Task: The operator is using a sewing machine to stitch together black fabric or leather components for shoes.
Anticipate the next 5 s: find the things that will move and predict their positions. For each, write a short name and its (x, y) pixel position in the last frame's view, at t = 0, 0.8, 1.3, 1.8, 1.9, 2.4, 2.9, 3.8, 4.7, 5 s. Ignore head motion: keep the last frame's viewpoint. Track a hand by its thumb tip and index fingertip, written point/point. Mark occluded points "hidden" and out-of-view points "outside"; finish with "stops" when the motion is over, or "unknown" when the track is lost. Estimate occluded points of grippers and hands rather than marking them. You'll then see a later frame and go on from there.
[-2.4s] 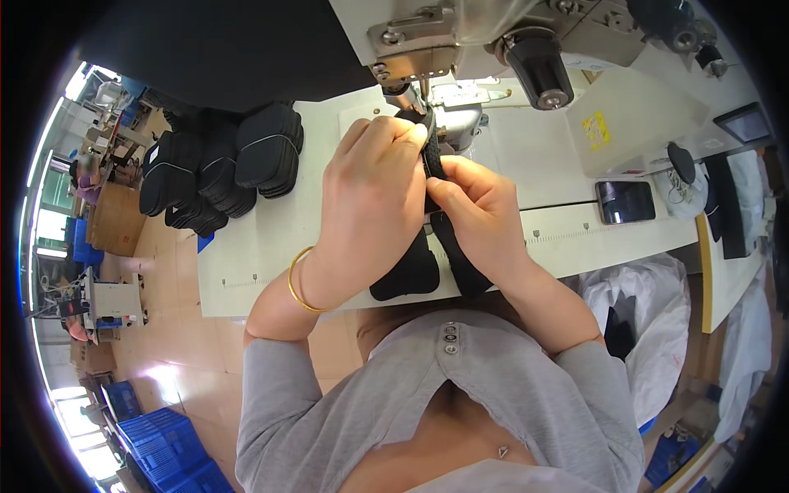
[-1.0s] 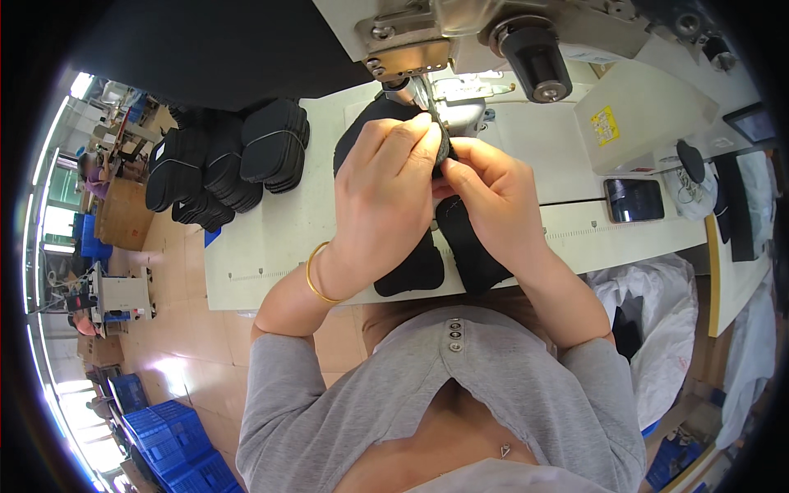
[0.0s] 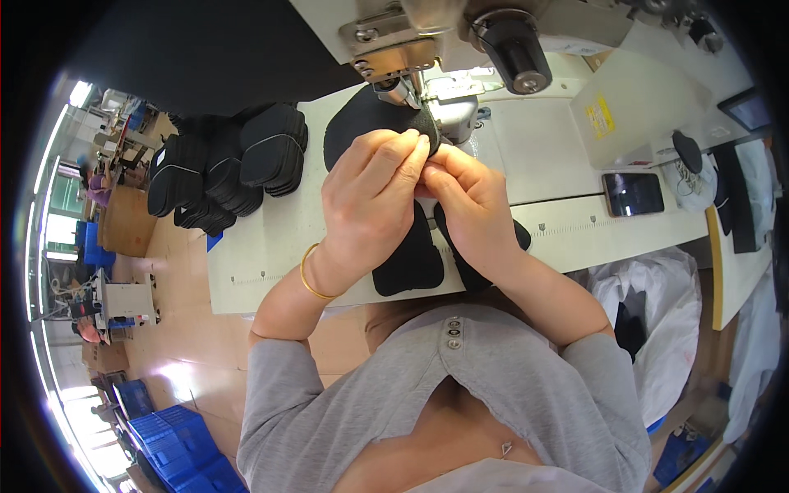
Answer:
black layered fabric shoe piece: (376, 121) (345, 107) (350, 104) (366, 98) (367, 98) (374, 105) (405, 153) (383, 125) (395, 149) hidden
black padded shoe panel: (470, 261) (470, 261) (470, 261) (470, 261) (470, 261) (470, 261) (470, 261) (470, 261) (470, 261) (467, 244)
left hand: (407, 170)/(418, 139) (394, 153)/(405, 116) (405, 147)/(411, 116) (401, 131)/(411, 115) (403, 129)/(410, 115) (376, 157)/(401, 114) (376, 155)/(403, 124) (412, 183)/(424, 145) (360, 132)/(345, 107) (340, 62)/(341, 55)
right hand: (427, 164)/(406, 169) (403, 168)/(385, 120) (408, 173)/(388, 128) (417, 171)/(393, 131) (417, 169)/(395, 130) (411, 172)/(397, 146) (399, 171)/(407, 181) (423, 178)/(417, 184) (422, 156)/(398, 162) (450, 198)/(451, 179)

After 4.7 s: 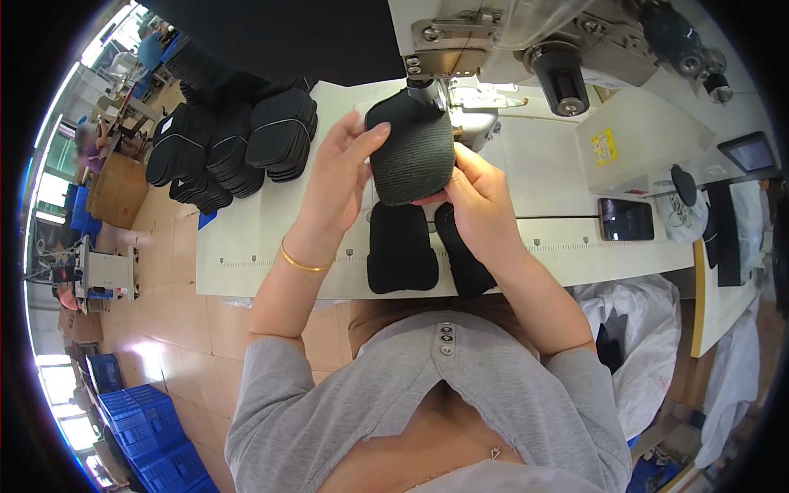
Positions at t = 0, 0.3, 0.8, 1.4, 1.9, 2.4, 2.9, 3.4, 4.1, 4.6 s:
black fabric shoe panel: (402, 248) (402, 248) (412, 243) (412, 221) (389, 189) (398, 143) (405, 124) (410, 127) (444, 111) (413, 100)
black padded shoe panel: (465, 254) (468, 247) (469, 242) (462, 219) (430, 178) hidden hidden hidden hidden hidden
left hand: (379, 127)/(365, 101) (365, 57)/(366, 50) (412, 235)/(392, 198) (402, 197)/(406, 176) (364, 171)/(362, 147) (389, 103)/(385, 93) (400, 85)/(394, 72) (377, 90)/(374, 72) (413, 155)/(439, 134) (402, 156)/(427, 129)
right hand: (438, 158)/(413, 161) (455, 203)/(457, 185) (475, 241)/(494, 216) (461, 206)/(456, 197) (453, 227)/(459, 226) (453, 174)/(437, 189) (452, 149)/(438, 168) (452, 152)/(436, 167) (422, 190)/(409, 153) (403, 185)/(400, 135)

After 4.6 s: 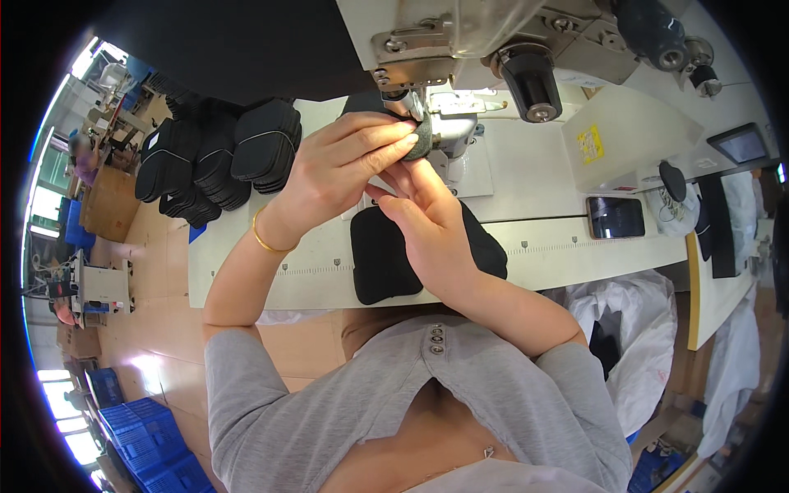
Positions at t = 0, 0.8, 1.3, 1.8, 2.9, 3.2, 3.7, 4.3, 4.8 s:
black fabric shoe panel: (382, 115) (361, 105) (389, 131) (415, 158) (387, 144) (383, 139) (369, 116) (384, 127) (367, 121)
left hand: (383, 166)/(407, 138) (396, 153)/(406, 124) (395, 156)/(398, 145) (393, 144)/(394, 145) (407, 194)/(435, 163) (416, 189)/(429, 153) (405, 158)/(419, 133) (404, 175)/(420, 151) (394, 179)/(413, 145)
right hand: (385, 196)/(380, 145) (390, 183)/(382, 130) (401, 177)/(389, 146) (396, 193)/(399, 197) (443, 190)/(420, 185) (441, 180)/(417, 173) (432, 161)/(409, 161) (426, 170)/(407, 182) (413, 177)/(390, 164)

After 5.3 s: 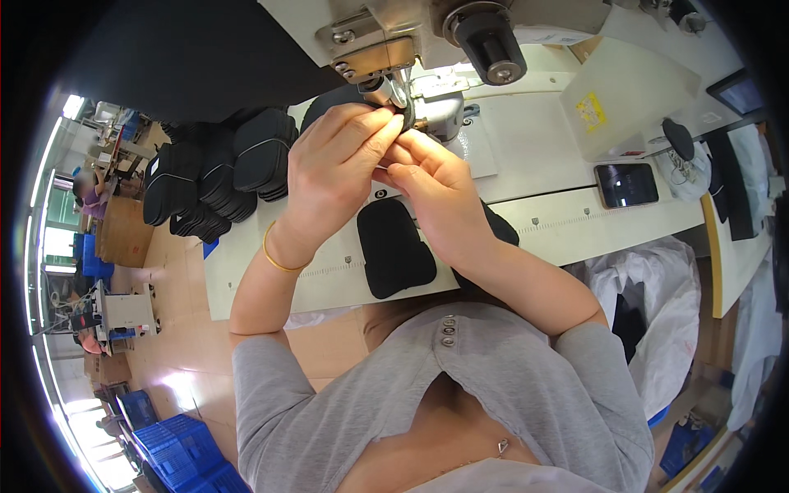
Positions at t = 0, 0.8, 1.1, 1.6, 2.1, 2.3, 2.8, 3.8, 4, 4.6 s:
black fabric shoe panel: (345, 100) (328, 118) (335, 112) (364, 109) (369, 131) (373, 138) (354, 110) hidden hidden hidden
black fabric shoe panel: (394, 246) (394, 246) (394, 246) (394, 246) (394, 246) (394, 246) (394, 246) (394, 246) (391, 254) (369, 243)
black padded shoe panel: (498, 230) (498, 230) (498, 230) (498, 230) (498, 230) (498, 230) (498, 230) (461, 236) (462, 235) (429, 187)
left hand: (377, 153)/(391, 120) (395, 149)/(394, 137) (398, 147)/(392, 141) (361, 160)/(392, 114) (386, 191)/(403, 150) (404, 197)/(417, 157) (400, 156)/(409, 128) (363, 95)/(361, 86) (387, 226)/(353, 209) (378, 209)/(378, 185)
right hand: (391, 163)/(370, 126) (400, 161)/(375, 137) (405, 162)/(379, 138) (397, 163)/(381, 138) (401, 183)/(393, 191) (417, 177)/(397, 176) (409, 155)/(397, 166) (472, 232)/(492, 202) (471, 234)/(486, 209) (461, 193)/(454, 187)

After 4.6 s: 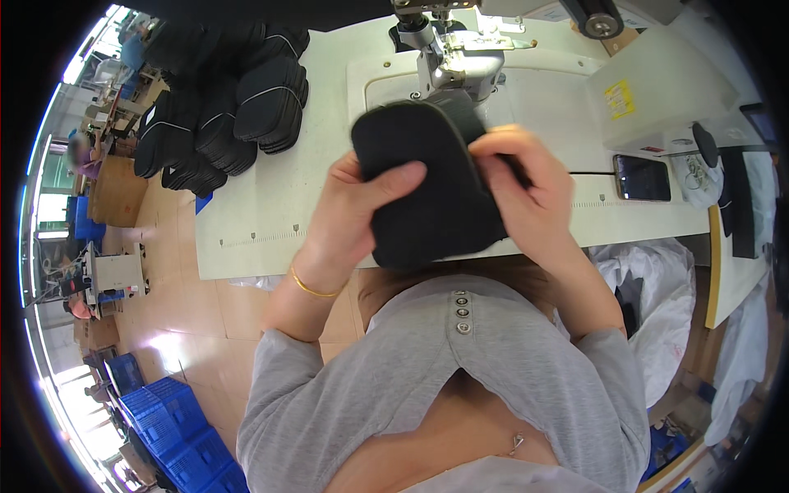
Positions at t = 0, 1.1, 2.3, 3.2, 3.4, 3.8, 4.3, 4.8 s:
black fabric shoe panel: (423, 186) (384, 79) (432, 31) (443, 0) (405, 6) outside outside outside
left hand: (401, 162)/(402, 136) (384, 79)/(375, 61) (393, 53)/(379, 33) (413, 108)/(435, 85) (407, 118)/(428, 88) (405, 109)/(431, 77) (416, 98)/(429, 62) (418, 98)/(431, 65)
right hand: (494, 155)/(488, 148) (463, 141)/(451, 151) (449, 95)/(432, 102) (440, 114)/(405, 108) (427, 120)/(396, 99) (425, 108)/(395, 86) (425, 105)/(399, 80) (428, 109)/(401, 86)

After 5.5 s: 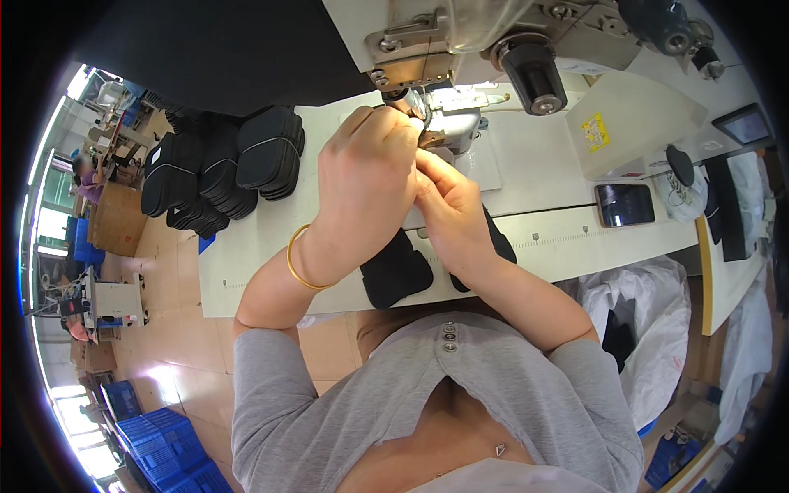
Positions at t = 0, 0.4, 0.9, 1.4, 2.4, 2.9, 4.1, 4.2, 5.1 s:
black fabric shoe panel: (417, 118) (408, 149) (415, 149) (394, 141) (378, 116) (380, 130) (356, 103) (363, 102) (372, 101)
left hand: (401, 154)/(398, 147) (390, 152)/(406, 130) (407, 178)/(419, 145) (408, 191)/(428, 161) (410, 163)/(421, 136) (413, 181)/(425, 152) (391, 151)/(404, 123) (396, 153)/(405, 124) (400, 149)/(412, 130)
right hand: (406, 171)/(388, 158) (396, 180)/(394, 186) (424, 181)/(411, 186) (436, 188)/(417, 178) (436, 162)/(416, 156) (435, 171)/(415, 175) (402, 174)/(389, 128) (405, 174)/(390, 129) (425, 174)/(406, 146)

